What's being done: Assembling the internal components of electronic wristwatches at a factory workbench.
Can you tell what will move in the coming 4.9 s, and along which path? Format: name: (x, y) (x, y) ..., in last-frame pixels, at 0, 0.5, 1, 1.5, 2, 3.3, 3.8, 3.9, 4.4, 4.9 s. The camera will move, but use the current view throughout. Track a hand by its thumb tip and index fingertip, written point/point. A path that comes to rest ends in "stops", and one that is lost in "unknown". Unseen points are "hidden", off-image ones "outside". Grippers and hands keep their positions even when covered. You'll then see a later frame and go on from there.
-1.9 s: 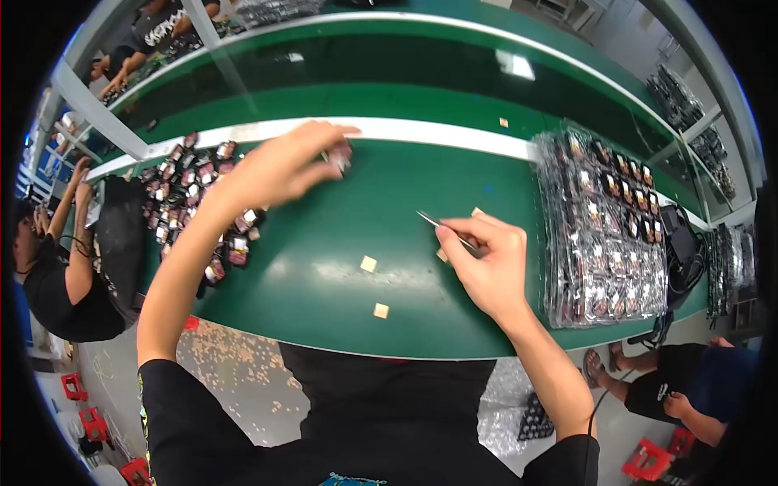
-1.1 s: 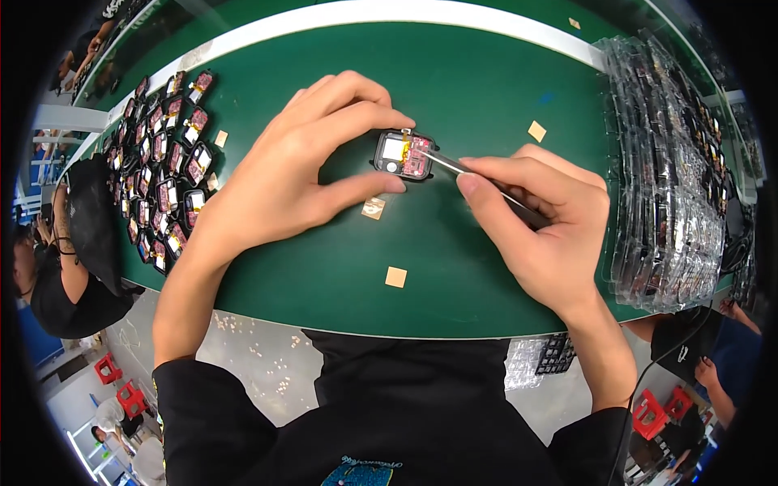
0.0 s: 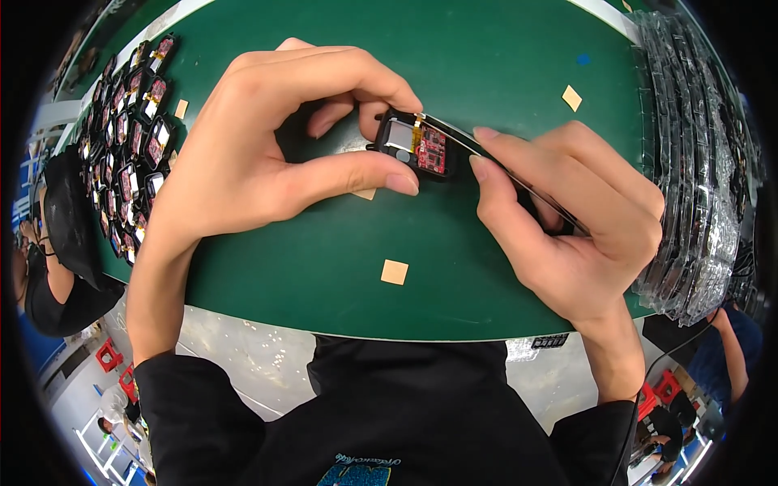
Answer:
metal tweezers: (492, 163) (487, 164) (485, 168) (481, 163) (479, 168) (479, 169) (482, 172) (483, 173) (478, 178) (504, 142)
open black watch case with red circuit board: (415, 145) (403, 155) (405, 158) (402, 157) (393, 160) (389, 157) (389, 161) (390, 155) (392, 152) (395, 146)
left hand: (374, 199)/(401, 108) (363, 215)/(402, 121) (377, 217)/(406, 124) (375, 213)/(401, 123) (366, 215)/(387, 126) (360, 204)/(388, 124) (365, 213)/(389, 127) (366, 211)/(390, 125) (363, 200)/(394, 118) (365, 185)/(405, 113)
right hand: (493, 165)/(486, 135) (494, 176)/(484, 155) (496, 176)/(484, 157) (488, 172)/(476, 151) (480, 172)/(472, 157) (482, 170)/(472, 160) (484, 174)/(477, 163) (485, 172)/(479, 160) (481, 179)/(473, 165) (509, 146)/(512, 141)

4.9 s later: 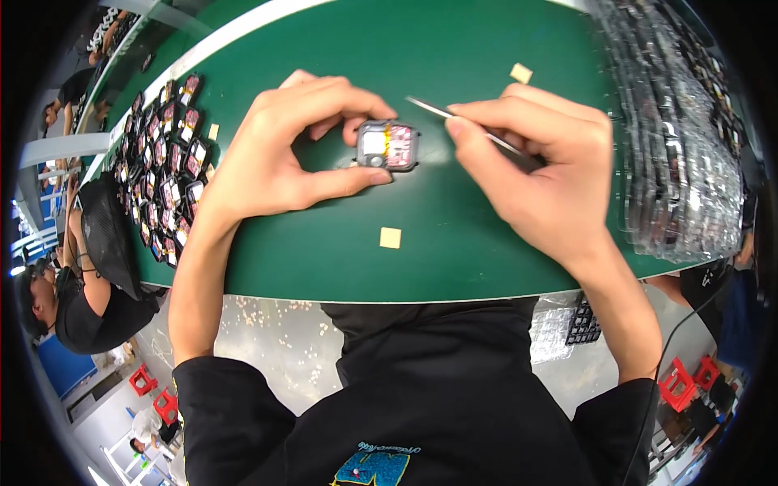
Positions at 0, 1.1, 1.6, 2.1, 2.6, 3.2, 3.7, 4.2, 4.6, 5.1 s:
metal tweezers: (462, 123) (471, 138) (459, 139) (475, 117) (471, 130) (464, 148) (458, 140) (455, 145) stops
open black watch case with red circuit board: (387, 146) (698, 110) stops
open black watch case with red circuit board: hidden (108, 53) (168, 36) (356, 93) (385, 117) (396, 145) (397, 137) (387, 143) stops
left hand: (366, 179)/(386, 116) outside (185, 35)/(182, 26) (357, 146)/(363, 34) (375, 156)/(383, 91) (380, 186)/(401, 116) (381, 177)/(393, 109) (373, 188)/(391, 116) (372, 186)/(389, 118) (376, 185)/(392, 124)
right hand: (467, 125)/(468, 120) (457, 141)/(453, 127) (447, 140)/(442, 125) (469, 118)/(468, 107) (468, 133)/(466, 120) (462, 149)/(458, 141) (462, 144)/(449, 122) (456, 149)/(447, 134) stops

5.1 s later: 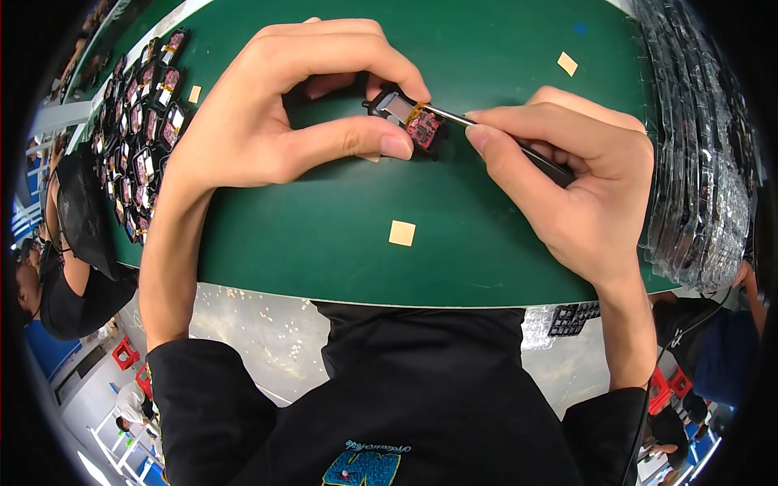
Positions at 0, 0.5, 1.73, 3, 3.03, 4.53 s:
metal tweezers: (486, 131) (487, 133) (494, 93) (500, 106) (501, 104) (508, 98)
right hand: (486, 134)/(480, 121) (490, 137)/(479, 120) (487, 99)/(485, 92) (485, 103)/(487, 86) (489, 105)/(491, 88) (507, 104)/(506, 88)

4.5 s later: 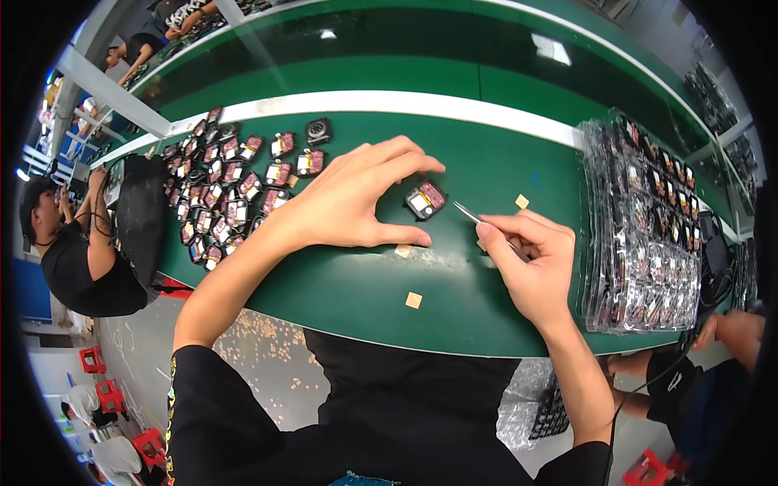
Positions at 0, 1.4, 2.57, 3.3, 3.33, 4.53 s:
metal tweezers: (484, 225) (480, 232) (479, 237) (476, 239) stops
open black watch case with red circuit board: (424, 200) (441, 223) (437, 227) (432, 229) stops
left hand: (420, 232)/(439, 169) (422, 247)/(447, 203) (415, 251)/(438, 207) (410, 255)/(435, 210) (408, 257)/(434, 212) (413, 255)/(430, 219)
right hand: (483, 228)/(484, 218) (480, 235)/(478, 225) (480, 238)/(476, 227) (479, 242)/(474, 229) (478, 243)/(473, 231) (472, 245)/(469, 236)

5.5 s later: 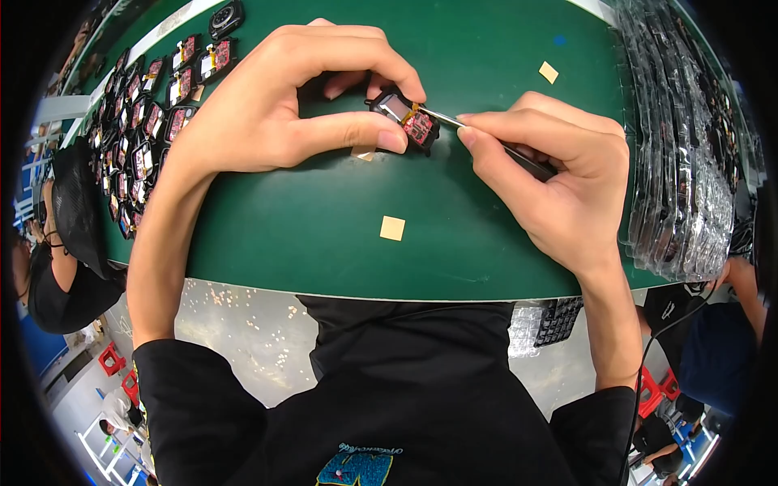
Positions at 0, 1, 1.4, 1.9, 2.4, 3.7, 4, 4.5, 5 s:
metal tweezers: (480, 134) (501, 115) (498, 99) (482, 97) (482, 118) (505, 121) (514, 105) (513, 133) (504, 140)
open black watch case with red circuit board: (406, 119) (399, 122) (391, 104) (683, 54) (694, 72) stops
open black watch case with red circuit board: (225, 19) (225, 19) (225, 19) (225, 19) (225, 19) (451, 93) (464, 109) (445, 119) (441, 118)
left hand: (381, 156)/(404, 99) (376, 162)/(401, 94) (370, 138)/(386, 77) (676, 74)/(678, 44) outside (425, 105)/(441, 26) (434, 149)/(446, 72) (417, 162)/(448, 96) (409, 170)/(445, 91)
right hand: (474, 137)/(466, 120) (496, 121)/(495, 112) (490, 97)/(489, 85) (477, 102)/(472, 95) (471, 120)/(469, 105) (503, 119)/(492, 115) (522, 108)/(507, 106) (515, 142)/(511, 131) (505, 144)/(502, 134)

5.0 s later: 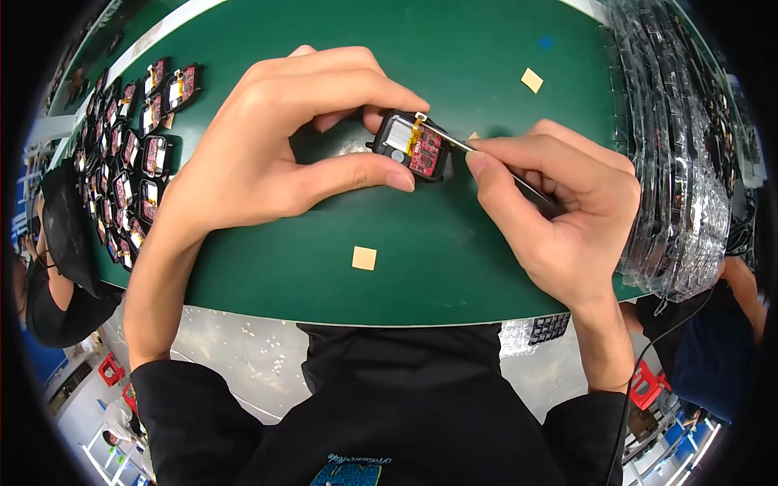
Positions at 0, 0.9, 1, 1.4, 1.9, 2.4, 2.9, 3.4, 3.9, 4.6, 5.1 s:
metal tweezers: (484, 158) (479, 160) (479, 160) (479, 160) (479, 159) (473, 160) (473, 160) (466, 173) (474, 176) (510, 200) (499, 202)
open black watch case with red circuit board: (411, 145) (402, 150) (400, 151) (400, 154) (401, 156) (399, 155) (401, 154) (397, 156) (396, 153) outside (730, 163)
left hand: (383, 194)/(419, 108) (373, 196)/(406, 113) (373, 198)/(406, 115) (376, 200)/(406, 120) (376, 191)/(402, 121) (369, 192)/(396, 117) (373, 188)/(400, 123) (372, 194)/(400, 128) (379, 185)/(396, 134) (451, 43)/outside (679, 115)/(709, 106)
right hand: (485, 162)/(482, 152) (484, 172)/(479, 151) (485, 171)/(479, 151) (486, 171)/(479, 154) (483, 171)/(478, 157) (478, 172)/(470, 154) (478, 171)/(471, 153) (473, 177)/(466, 163) (460, 176)/(459, 159) (498, 202)/(500, 185) (491, 204)/(489, 181)

